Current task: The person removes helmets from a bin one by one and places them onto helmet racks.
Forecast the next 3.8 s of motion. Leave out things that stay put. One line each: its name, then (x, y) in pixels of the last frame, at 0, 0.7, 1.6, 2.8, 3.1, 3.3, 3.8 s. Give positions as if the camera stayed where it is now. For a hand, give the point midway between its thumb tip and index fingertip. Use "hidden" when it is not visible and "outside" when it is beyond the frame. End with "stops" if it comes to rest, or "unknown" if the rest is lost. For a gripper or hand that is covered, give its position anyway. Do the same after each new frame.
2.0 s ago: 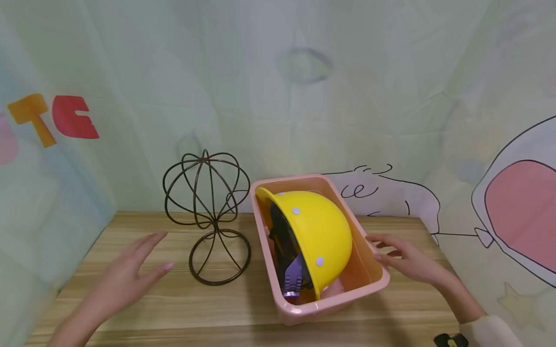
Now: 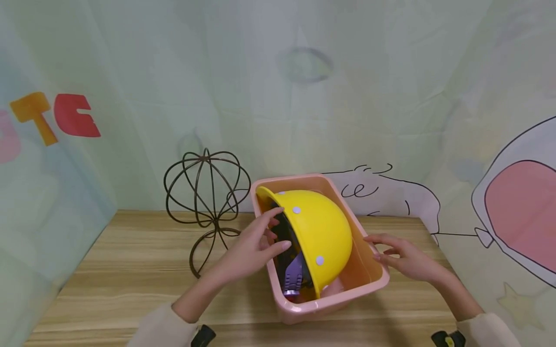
left hand: (277, 225) (289, 220) (291, 220) stops

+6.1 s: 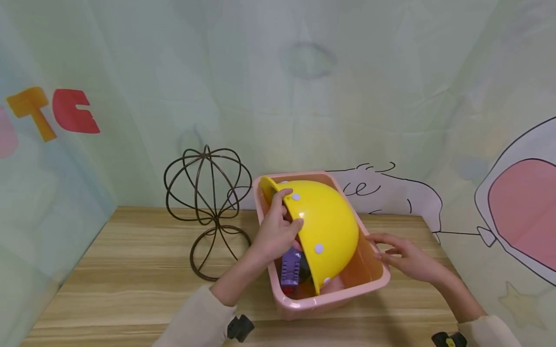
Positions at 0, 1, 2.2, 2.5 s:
yellow hard hat: (314, 228) (321, 219) (301, 196) (293, 189)
left hand: (288, 203) (280, 190) (247, 164) (236, 160)

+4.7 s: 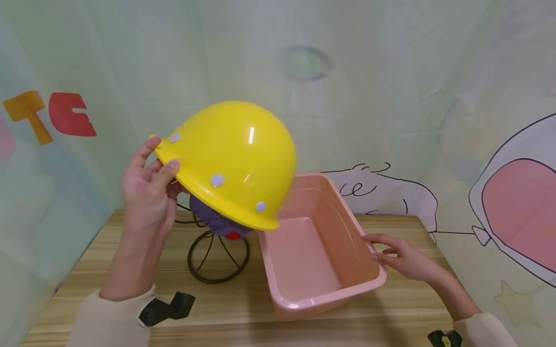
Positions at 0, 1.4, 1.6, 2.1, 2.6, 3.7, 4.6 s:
yellow hard hat: (232, 162) (209, 176) (207, 176) (208, 180) stops
left hand: (162, 149) (132, 171) (134, 174) (135, 183) (139, 188) (144, 205) (142, 206)

